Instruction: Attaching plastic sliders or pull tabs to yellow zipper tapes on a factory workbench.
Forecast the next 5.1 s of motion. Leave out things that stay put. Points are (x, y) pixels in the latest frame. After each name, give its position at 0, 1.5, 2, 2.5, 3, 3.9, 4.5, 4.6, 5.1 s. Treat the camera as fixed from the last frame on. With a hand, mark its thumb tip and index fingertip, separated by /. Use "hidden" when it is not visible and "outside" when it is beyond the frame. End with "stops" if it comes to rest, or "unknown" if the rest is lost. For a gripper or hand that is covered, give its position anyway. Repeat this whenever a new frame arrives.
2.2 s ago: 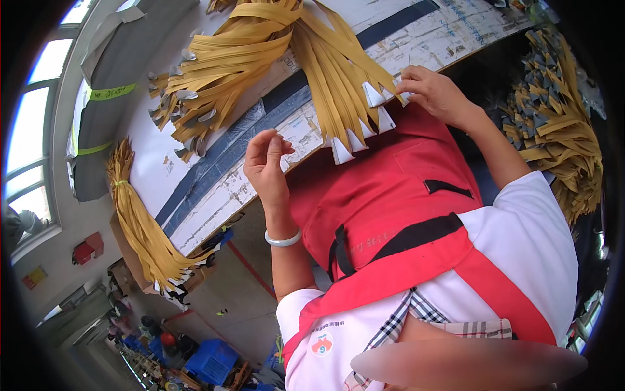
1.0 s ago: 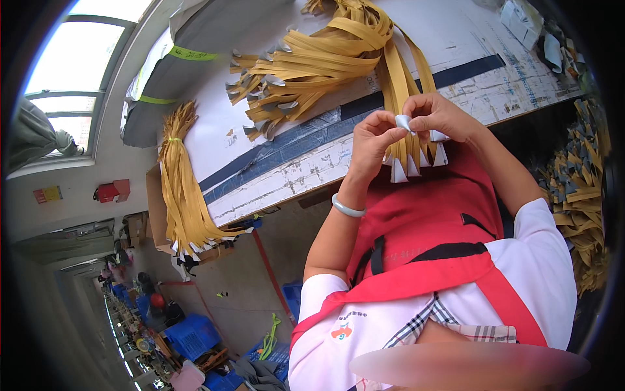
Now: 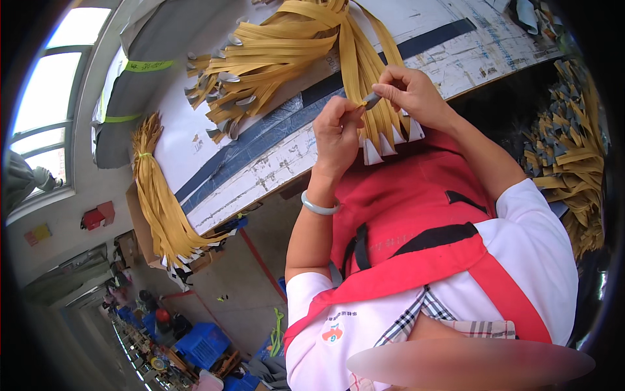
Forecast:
left hand: (359, 109)/(358, 113) (374, 97)/(369, 94) (363, 86)/(362, 86) (359, 92)/(362, 84) (232, 89)/(233, 86) (374, 149)/(372, 141) (375, 142)/(369, 133) (373, 142)/(368, 135) (369, 145)/(366, 139)
right hand: (374, 89)/(380, 94) (378, 101)/(378, 93) (371, 95)/(376, 92) (372, 85)/(371, 83) (396, 65)/(402, 69) (379, 148)/(384, 142) (373, 126)/(376, 117) (373, 135)/(375, 128) (377, 146)/(378, 138)

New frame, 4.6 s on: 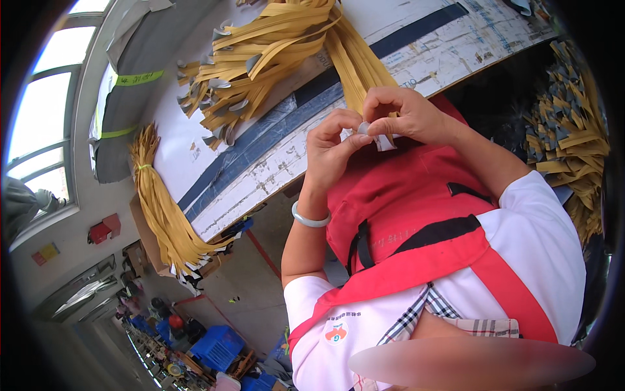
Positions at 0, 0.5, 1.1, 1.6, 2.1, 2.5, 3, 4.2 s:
left hand: (370, 139)/(365, 132) (366, 143)/(362, 136) (363, 123)/(348, 98) (352, 125)/(351, 127) (303, 132)/(302, 128) (359, 151)/(360, 142) (387, 136)/(382, 131) (365, 127)/(360, 124)
right hand: (369, 132)/(371, 124) (374, 143)/(374, 135) (371, 106)/(372, 102) (366, 99)/(370, 103) (362, 141)/(359, 133) (388, 143)/(391, 139) (392, 135)/(399, 130) (375, 135)/(376, 128)

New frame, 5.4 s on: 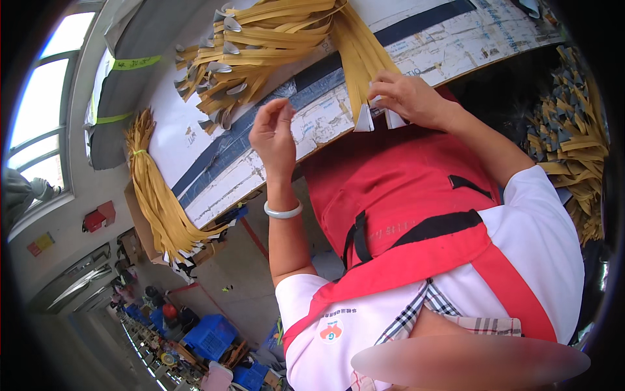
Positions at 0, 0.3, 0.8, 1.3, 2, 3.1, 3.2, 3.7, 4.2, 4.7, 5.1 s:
left hand: (282, 107)/(279, 103) (359, 108)/(357, 97) (357, 83)/(346, 71) (351, 85)/(344, 80) (333, 80)/(330, 81) (351, 94)/(352, 91) (352, 96)/(350, 92) (345, 93)/(342, 85) (356, 93)/(351, 89) (352, 100)/(344, 91) (317, 84)/(313, 83)
right hand: (380, 102)/(379, 96) (369, 94)/(370, 89) (355, 62)/(360, 67) (356, 81)/(356, 80) (343, 82)/(347, 76) (347, 52)/(347, 47) (349, 51)/(346, 48) (354, 84)/(353, 82) (358, 84)/(365, 90) (387, 62)/(390, 67) (383, 76)/(386, 81)

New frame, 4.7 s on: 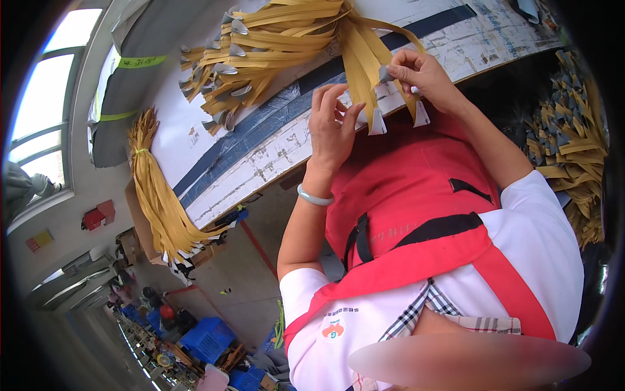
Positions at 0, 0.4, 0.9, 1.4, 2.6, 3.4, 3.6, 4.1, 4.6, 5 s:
left hand: (354, 103)/(347, 94) (321, 87)/(317, 86) (349, 105)/(348, 96) (393, 116)/(388, 109) (366, 104)/(363, 91) (240, 126)/(234, 124) (333, 129)/(334, 126) (363, 121)/(358, 117) (340, 99)/(340, 100) (342, 101)/(339, 100)
right hand: (389, 66)/(392, 71) (385, 79)/(387, 85) (423, 94)/(426, 88) (403, 110)/(399, 104) (382, 91)/(379, 89) (384, 106)/(383, 104) (379, 128)/(378, 122) (369, 113)/(371, 108) (354, 103)/(359, 93) (351, 93)/(353, 87)

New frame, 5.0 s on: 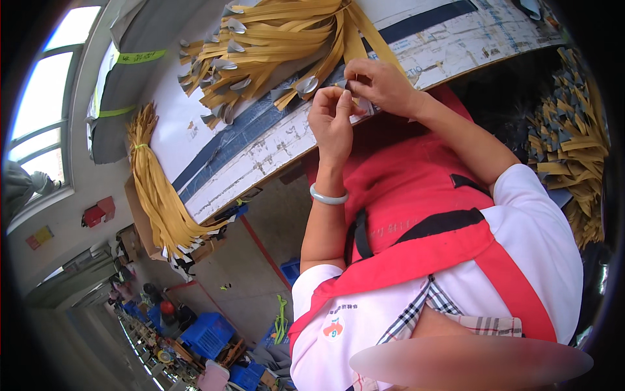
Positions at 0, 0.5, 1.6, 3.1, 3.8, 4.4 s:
yellow zipper tape with grey tip: (374, 39) (374, 39) (374, 39) (374, 39) (393, 52) (393, 48)
left hand: (342, 93)/(339, 93) (348, 100)/(344, 100) (361, 95)/(353, 83) (338, 85)/(333, 88) (384, 128)/(387, 124) (398, 142)/(399, 137)
right hand: (351, 85)/(353, 79) (358, 83)/(365, 88) (359, 76)/(365, 81) (364, 74)/(371, 82) (426, 113)/(427, 110) (436, 105)/(437, 100)

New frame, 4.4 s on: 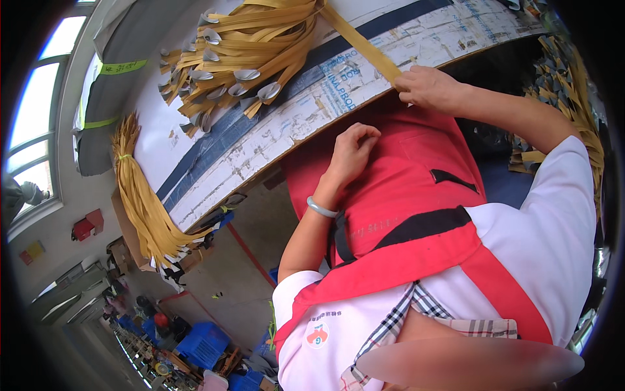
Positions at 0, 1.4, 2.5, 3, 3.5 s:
tied bundle of yellow zipper tapes with grey tips: (264, 36) (264, 36) (264, 36) (264, 36) (282, 37)
yellow zipper tape with grey tip: (363, 46) (326, 45) (315, 54) (310, 64) hidden
left hand: (375, 140)/(377, 135) (336, 99)/(332, 98) (326, 104)/(323, 103) (298, 114)/(295, 114) (256, 136)/(254, 132)
right hand: (412, 101)/(413, 96) (340, 97)/(353, 94) (325, 96)/(332, 95) (334, 92)/(344, 96) outside

